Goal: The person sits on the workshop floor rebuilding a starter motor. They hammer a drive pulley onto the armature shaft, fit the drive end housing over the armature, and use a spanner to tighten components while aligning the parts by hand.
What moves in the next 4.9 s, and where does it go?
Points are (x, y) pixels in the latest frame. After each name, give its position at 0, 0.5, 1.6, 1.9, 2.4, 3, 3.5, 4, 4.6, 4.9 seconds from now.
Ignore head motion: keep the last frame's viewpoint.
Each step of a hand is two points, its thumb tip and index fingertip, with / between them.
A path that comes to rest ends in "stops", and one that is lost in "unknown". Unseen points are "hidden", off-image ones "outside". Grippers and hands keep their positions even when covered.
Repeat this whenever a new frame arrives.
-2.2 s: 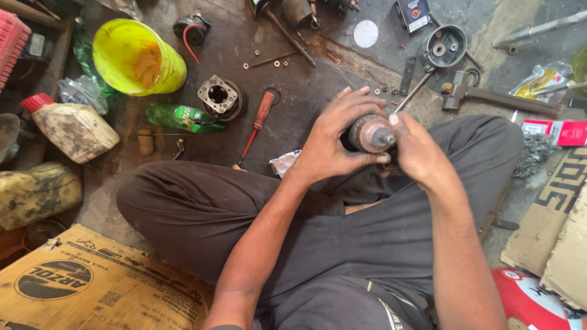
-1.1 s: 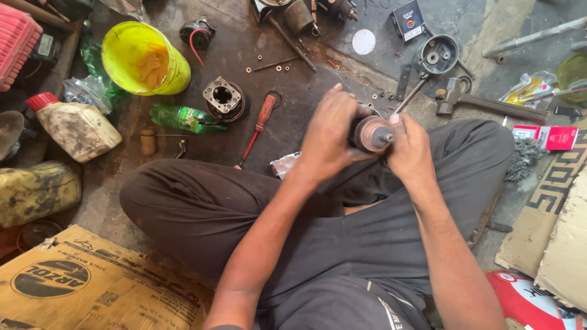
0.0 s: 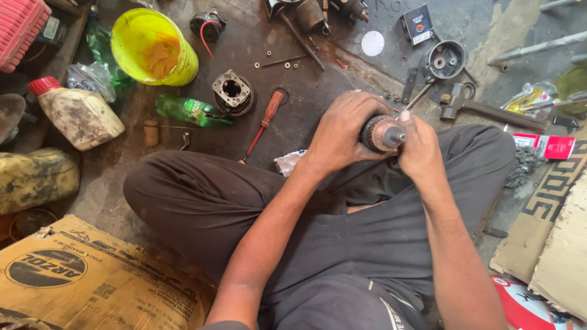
starter motor armature with aluminium drive end housing: (382, 134) (381, 131) (371, 134) (345, 135) (295, 126) (302, 136) (300, 143) (292, 142) (310, 149) (305, 144)
small dark metal plunger: hidden hidden (400, 153) (457, 170) hidden hidden hidden hidden hidden hidden
left hand: (391, 151)/(383, 113) (373, 158)/(385, 105) (388, 141)/(374, 112) (348, 133)/(330, 112) (269, 117)/(280, 96) (253, 120)/(279, 97) (232, 124)/(290, 83) (226, 118)/(273, 91) (284, 125)/(290, 103) (279, 120)/(296, 96)
right hand: (407, 113)/(393, 123) (410, 109)/(399, 122) (396, 145)/(409, 139) (430, 167)/(445, 158) (365, 167)/(376, 142) (344, 174)/(348, 166) (338, 182)/(348, 167) (395, 175)/(377, 174) (413, 201)/(429, 150) (447, 146)/(458, 129)

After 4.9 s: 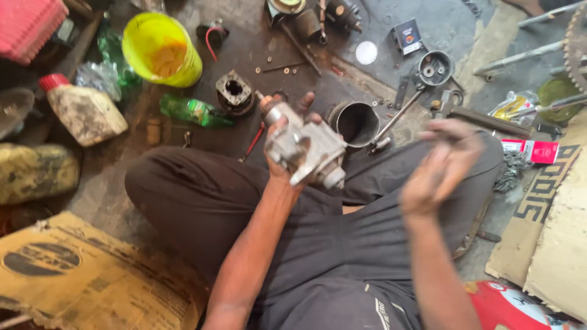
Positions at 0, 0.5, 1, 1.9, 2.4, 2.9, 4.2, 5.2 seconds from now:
starter motor armature with aluminium drive end housing: (303, 144) (308, 140) (309, 134) (327, 149) (373, 173) (332, 155) (307, 138) (290, 169)
hammer with wooden handle: (471, 116) (471, 112) (503, 145) (461, 210) (426, 193) (446, 200) (428, 195) (489, 250)
left hand: (277, 121)/(294, 98) (274, 121)/(307, 115) (271, 121)/(316, 108) (314, 143)/(314, 106) (363, 137)/(372, 138) (308, 121)/(330, 125) (274, 117)/(280, 104) (253, 134)/(285, 136)
right hand: (437, 144)/(447, 129) (445, 117)/(458, 80) (484, 143)/(483, 150) (441, 207)/(467, 188) (434, 194)/(424, 179) (424, 204)/(448, 183) (415, 205)/(424, 185) (421, 236)/(421, 210)

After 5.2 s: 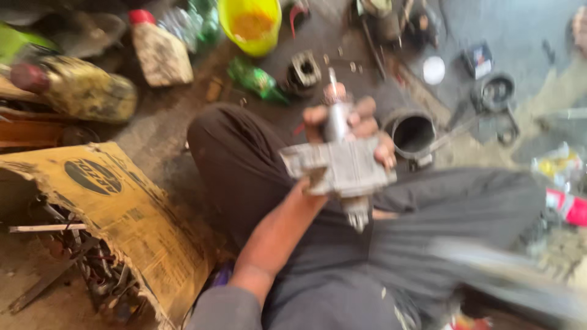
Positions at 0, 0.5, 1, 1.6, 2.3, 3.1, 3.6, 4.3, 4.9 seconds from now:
starter motor armature with aluminium drive end housing: (340, 158) (362, 115) (391, 115) (375, 119) (380, 127) (432, 143) (408, 145) (413, 150) (416, 150)
hammer with wooden handle: (509, 289) (437, 220) (446, 202) (566, 261) (467, 198) (514, 154) stops
left hand: (315, 115)/(345, 125) (332, 78)/(375, 79) (383, 87)/(397, 90) (369, 98)/(372, 100) (381, 108)/(377, 106) (413, 167)/(459, 136) (387, 163)/(432, 127) (404, 177)/(430, 121) (413, 177)/(434, 132)
right hand: (441, 258)/(446, 235) (425, 228)/(429, 210) (433, 214)/(454, 195) (486, 222)/(513, 201) (461, 198)/(476, 178) (507, 141)/(515, 134) (429, 148)/(433, 132) (428, 163)/(418, 153) (431, 165)/(423, 154)

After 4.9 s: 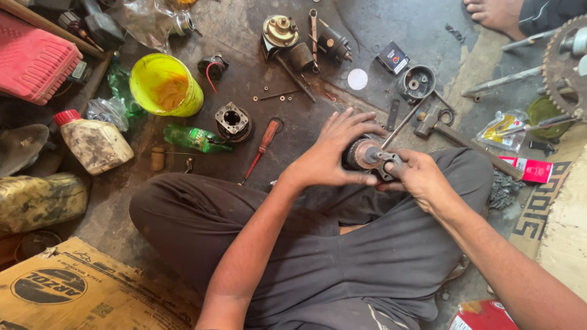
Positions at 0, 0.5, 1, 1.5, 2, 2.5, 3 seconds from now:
small dark metal plunger: hidden hidden hidden hidden hidden (416, 143) (388, 155)
left hand: (370, 184)/(375, 136) (361, 189)/(375, 125) (368, 184)/(372, 122) (365, 181)/(372, 123) (364, 179)/(371, 124) (356, 179)/(357, 122) (345, 183)/(360, 127)
right hand: (389, 163)/(380, 154) (388, 166)/(378, 159) (386, 163)/(377, 154) (387, 161)/(378, 151) (385, 163)/(377, 152) (400, 143)/(398, 132) (374, 158)/(383, 145)

